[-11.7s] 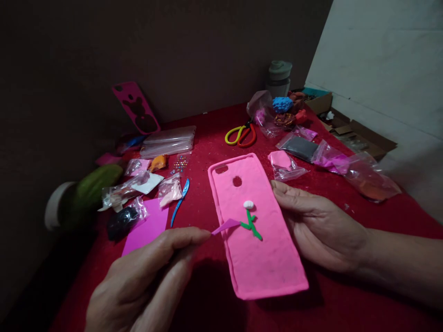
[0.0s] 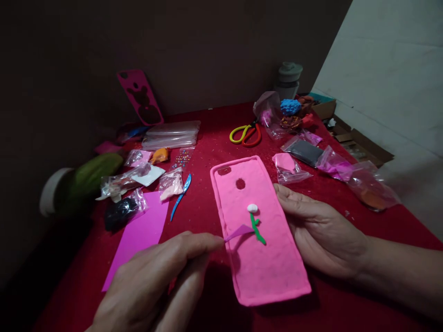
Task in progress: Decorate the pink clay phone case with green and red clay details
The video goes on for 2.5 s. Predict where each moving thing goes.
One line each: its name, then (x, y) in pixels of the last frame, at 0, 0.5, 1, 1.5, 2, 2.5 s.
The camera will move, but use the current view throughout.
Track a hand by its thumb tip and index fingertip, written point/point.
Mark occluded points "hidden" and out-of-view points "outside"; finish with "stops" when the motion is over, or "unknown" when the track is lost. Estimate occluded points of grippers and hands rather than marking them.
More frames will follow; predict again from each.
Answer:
pink clay phone case: (258, 229) (258, 228) (260, 232) (260, 233) (252, 220) (248, 210)
purple plastic sculpting tool: hidden hidden (207, 229) (216, 239) (170, 204) (146, 217)
right hand: (270, 196)/(256, 184) (270, 198)/(268, 193) (268, 199)/(258, 190) (269, 200)/(281, 203) (271, 193)/(259, 177) (275, 193)/(265, 169)

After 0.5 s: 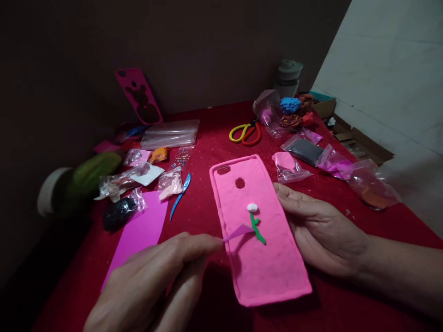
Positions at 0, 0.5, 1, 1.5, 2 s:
pink clay phone case: (258, 228) (260, 232) (260, 232) (252, 219) (247, 209)
purple plastic sculpting tool: hidden (207, 229) (215, 239) (168, 203) (143, 217)
right hand: (271, 197)/(268, 192) (268, 198)/(258, 189) (269, 199)/(281, 202) (271, 192)/(259, 176) (275, 192)/(265, 167)

